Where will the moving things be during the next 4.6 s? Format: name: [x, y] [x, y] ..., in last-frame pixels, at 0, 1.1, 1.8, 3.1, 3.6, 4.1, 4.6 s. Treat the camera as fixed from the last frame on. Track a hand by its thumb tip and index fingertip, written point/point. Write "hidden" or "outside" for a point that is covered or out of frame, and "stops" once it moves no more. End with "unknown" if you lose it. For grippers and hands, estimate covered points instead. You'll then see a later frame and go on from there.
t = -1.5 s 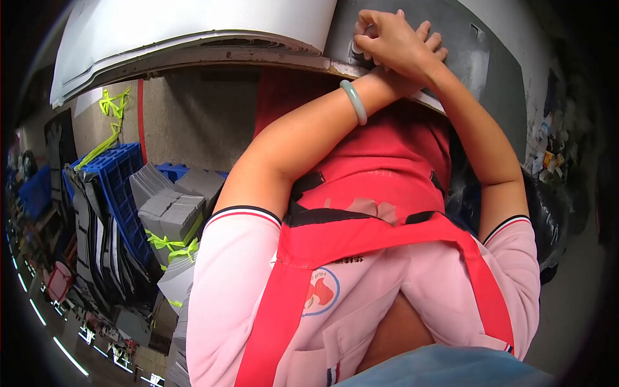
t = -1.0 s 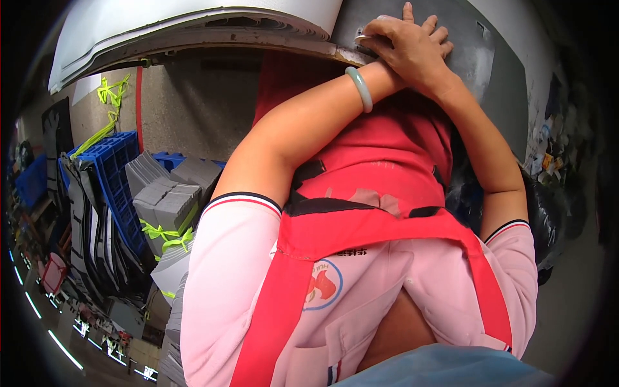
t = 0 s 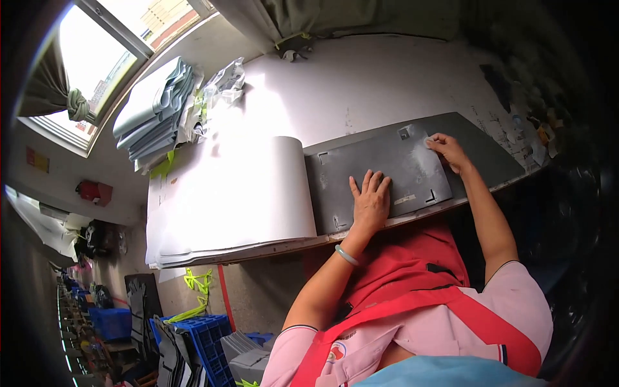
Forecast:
dark gray slotted template: [379, 177] [403, 137] [398, 163] [410, 131] [402, 138] [405, 148] [386, 175]
white tailor's chalk: [427, 142] [461, 132] hidden [479, 138] [469, 141] [466, 137] hidden
gray fabric sheet with white backing: [469, 145] [469, 145] [469, 145] [356, 192] [306, 104] [234, 183] [253, 201]
left hand: [387, 192]/[389, 177] [403, 210]/[402, 196] [409, 210]/[407, 197] [455, 147]/[454, 133] [289, 97]/[277, 85] [187, 229]/[184, 232] [304, 206]/[304, 199]
right hand: [427, 142]/[426, 145] [461, 133]/[447, 133] [459, 138]/[450, 137] [481, 138]/[465, 131] [472, 140]/[450, 141] [466, 138]/[450, 137] [436, 134]/[437, 137]

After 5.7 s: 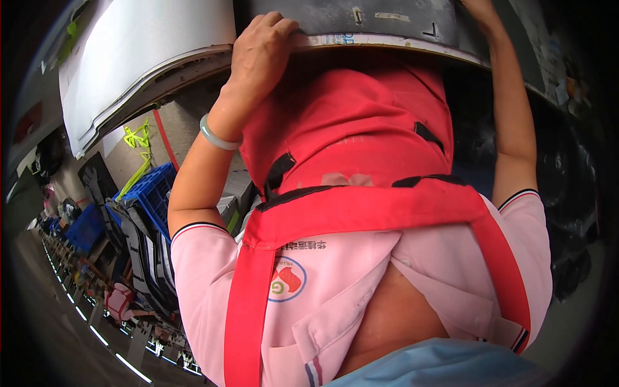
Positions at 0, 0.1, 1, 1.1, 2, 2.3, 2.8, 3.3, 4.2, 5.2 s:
dark gray slotted template: [353, 8] [352, 7] [352, 2] outside outside stops
white tailor's chalk: hidden hidden hidden hidden [436, 31] [443, 28] outside outside outside outside
left hand: [298, 38]/[292, 27] [299, 38]/[292, 29] [311, 31]/[304, 22] [348, 19]/[350, 8] outside outside outside outside [371, 2]/outside outside
right hand: outside outside outside outside [438, 32]/[439, 27] [439, 23]/[440, 21] outside outside outside outside

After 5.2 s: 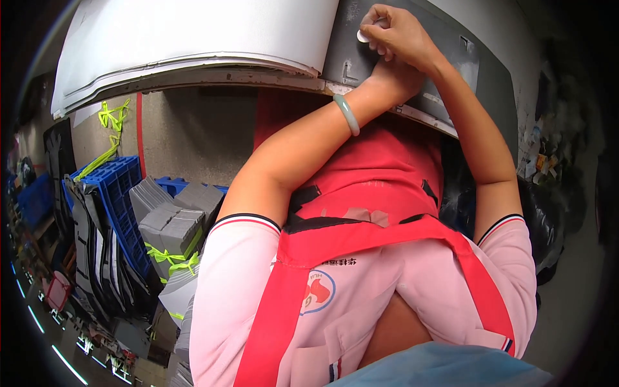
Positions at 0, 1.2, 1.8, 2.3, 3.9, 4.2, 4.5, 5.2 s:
dark gray slotted template: [411, 53] [411, 53] [411, 53] [407, 44] [459, 50] [453, 59] [450, 57] [470, 62]
white tailor's chalk: [362, 36] [357, 47] [472, 67] [465, 62] hidden hidden hidden [523, 122]
gray fabric sheet with white backing: [495, 92] [495, 92] [495, 92] [495, 92] [495, 92] [495, 92] [495, 92] outside
left hand: [420, 71]/[422, 61] [414, 61]/[422, 41] [406, 67]/[417, 55] [401, 59]/[411, 46] [430, 113]/[433, 102] [429, 109]/[429, 104] [454, 117]/[458, 107] unknown
right hand: [366, 30]/[366, 31] [362, 53]/[361, 48] [472, 64]/[470, 67] [466, 62]/[461, 61] [513, 107]/[500, 90] [512, 111]/[500, 92] [511, 106]/[498, 89] [521, 120]/[510, 98]

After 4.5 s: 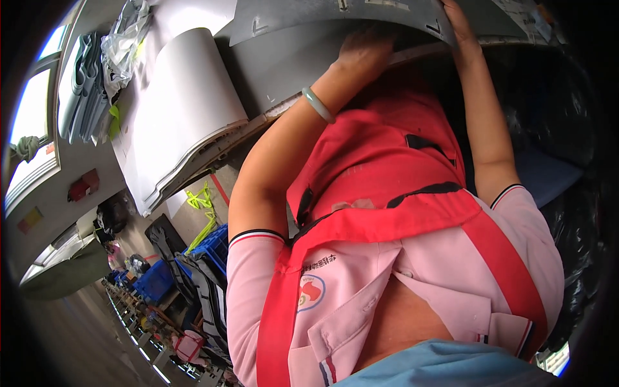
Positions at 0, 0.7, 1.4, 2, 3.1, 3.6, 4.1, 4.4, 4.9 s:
dark gray slotted template: [339, 7] outside [315, 38] [323, 53] [324, 61] [323, 60] [325, 57] [296, 40] [296, 40]
white tailor's chalk: hidden outside outside hidden hidden hidden hidden outside [392, 46]
gray fabric sheet with white backing: [406, 39] [220, 51] [185, 124] stops
left hand: [397, 45]/[395, 34] [123, 65]/[124, 66] [147, 179]/[135, 189] [298, 91]/[291, 77] [297, 97]/[296, 88] [296, 96]/[295, 88] [316, 65]/[316, 65] [335, 39]/[331, 39] [330, 42]/[334, 28]
right hand: outside outside outside outside outside outside outside outside [396, 45]/[393, 40]

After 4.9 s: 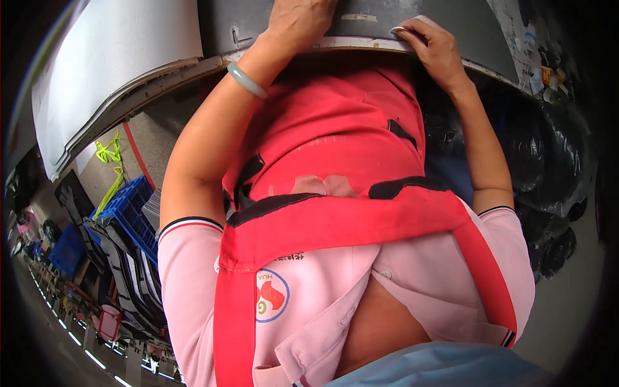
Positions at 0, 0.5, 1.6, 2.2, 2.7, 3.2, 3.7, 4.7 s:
white tailor's chalk: [398, 30] [406, 25] outside hidden hidden outside [251, 20] [254, 31]
left hand: outside outside [341, 2]/outside [347, 2]/outside [348, 2]/outside [351, 1]/outside outside [354, 3]/outside
right hand: [403, 31]/[401, 25] [405, 24]/[406, 23] outside outside outside outside [245, 13]/[251, 13] outside

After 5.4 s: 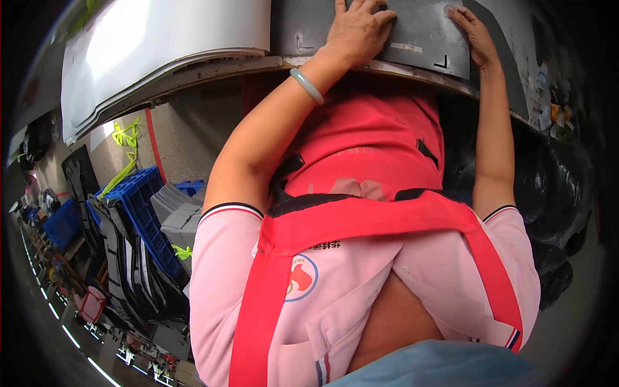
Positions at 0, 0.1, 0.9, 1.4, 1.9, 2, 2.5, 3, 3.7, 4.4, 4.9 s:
dark gray slotted template: [382, 19] [399, 22] [433, 32] [440, 40] [442, 45] [443, 46] [445, 49] [447, 51] [445, 51] [481, 50] [431, 16]
white tailor's chalk: [449, 10] [462, 14] hidden hidden hidden hidden hidden hidden hidden hidden [507, 55]
gray fabric sheet with white backing: [505, 58] [505, 58] [505, 58] [505, 58] [505, 58] [505, 58] [505, 58] [505, 58] [505, 58] [505, 58] [358, 35]
left hand: [392, 25]/[395, 14] [397, 29]/[402, 17] [349, 51]/[356, 44] [381, 61]/[375, 56] [376, 57]/[371, 57] [375, 54]/[371, 55] [378, 58]/[372, 56] [379, 61]/[370, 60] [379, 63]/[372, 61] [436, 66]/[446, 62] [484, 31]/[490, 17]
right hand: [454, 15]/[451, 12] [458, 14]/[454, 11] [463, 9]/[457, 4] [462, 10]/[457, 6] [460, 9]/[456, 7] [460, 10]/[457, 7] [459, 10]/[454, 6] [459, 10]/[455, 7] [458, 10]/[454, 6] [503, 24]/[491, 12] [511, 63]/[499, 46]

